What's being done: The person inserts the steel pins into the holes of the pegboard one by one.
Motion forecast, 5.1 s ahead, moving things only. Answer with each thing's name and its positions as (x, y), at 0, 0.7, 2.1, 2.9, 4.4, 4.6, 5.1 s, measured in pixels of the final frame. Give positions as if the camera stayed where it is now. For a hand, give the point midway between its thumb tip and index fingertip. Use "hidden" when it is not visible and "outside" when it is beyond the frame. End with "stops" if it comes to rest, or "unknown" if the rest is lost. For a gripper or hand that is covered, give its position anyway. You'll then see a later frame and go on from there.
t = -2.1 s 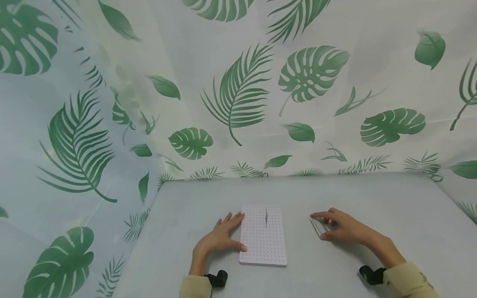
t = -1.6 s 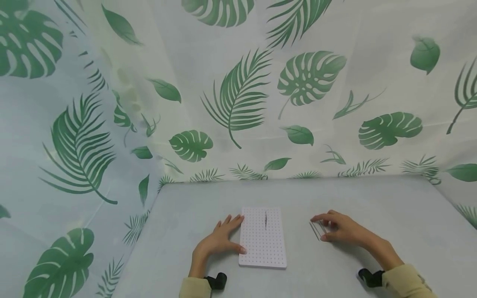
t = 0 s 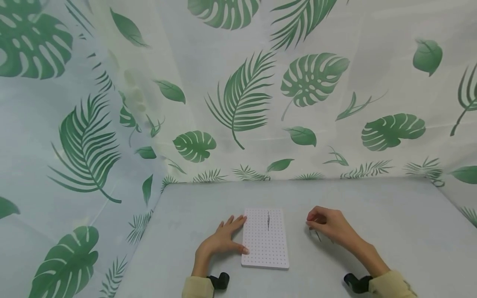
thin steel pin: (309, 230) (290, 226) (272, 226) (268, 226) stops
right hand: (315, 222) (298, 220) (280, 220) (277, 224) (320, 227) (323, 228) (323, 231)

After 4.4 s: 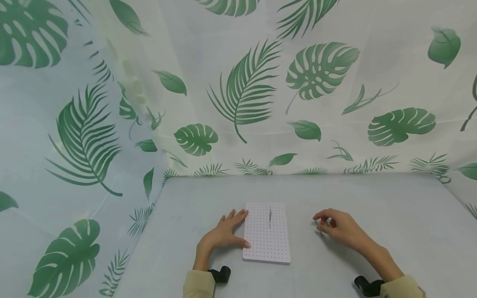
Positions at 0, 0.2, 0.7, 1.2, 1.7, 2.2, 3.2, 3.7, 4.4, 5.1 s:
thin steel pin: hidden hidden hidden (321, 227) (324, 232) (320, 228) (311, 229) (303, 229) (290, 225) (280, 222)
right hand: (322, 223) (325, 224) (326, 227) (328, 227) (332, 225) (327, 225) (318, 225) (311, 224) (299, 220) (289, 216)

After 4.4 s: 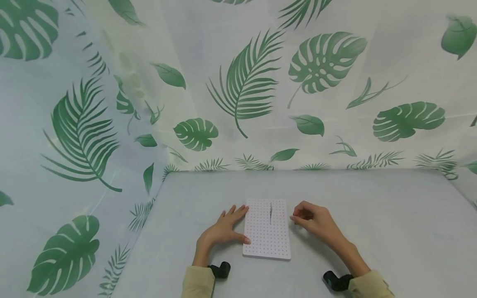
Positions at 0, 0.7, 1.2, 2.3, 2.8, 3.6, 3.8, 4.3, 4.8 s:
thin steel pin: (291, 222) (281, 219) (277, 215) (274, 211) stops
right hand: (301, 217) (290, 213) (286, 209) (284, 206) (285, 207) (312, 204) (320, 207) (329, 215) (327, 222)

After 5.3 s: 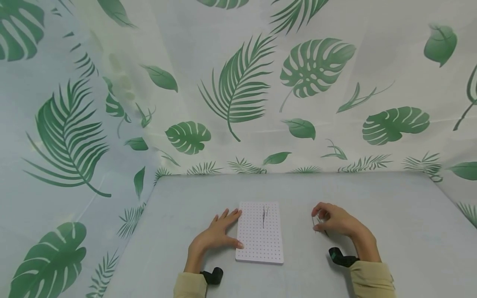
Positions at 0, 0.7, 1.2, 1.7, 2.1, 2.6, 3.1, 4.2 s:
thin steel pin: (314, 224) (311, 214) (304, 212) (293, 212) (286, 213) (277, 214) (270, 216) (267, 216)
right hand: (321, 222) (318, 209) (312, 206) (300, 205) (293, 206) (285, 209) (279, 211) (289, 215)

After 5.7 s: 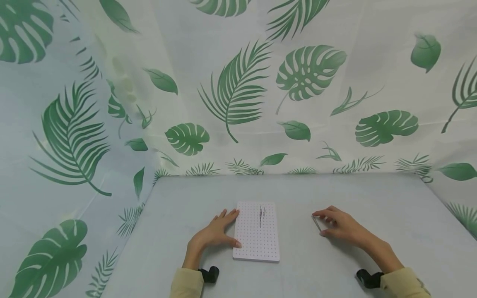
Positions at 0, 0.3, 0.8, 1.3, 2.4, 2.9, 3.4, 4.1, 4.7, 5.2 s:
thin steel pin: (317, 223) (317, 224) (317, 223) (319, 221) (317, 219) (306, 217) (291, 215) (272, 216) (266, 217) (263, 218)
right hand: (323, 224) (322, 225) (323, 225) (326, 220) (324, 214) (312, 212) (298, 209) (280, 211) (275, 211) (273, 215)

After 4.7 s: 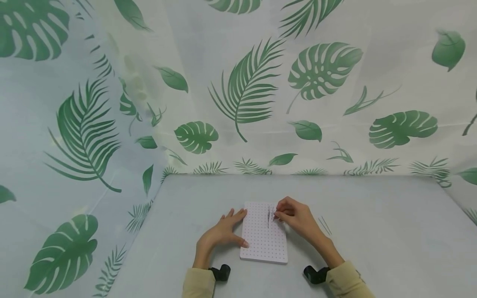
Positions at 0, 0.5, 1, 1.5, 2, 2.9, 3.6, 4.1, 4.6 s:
right hand: (284, 212) (281, 216) (284, 217) (298, 217) (311, 219) (333, 224) (331, 225) (335, 220) (329, 218)

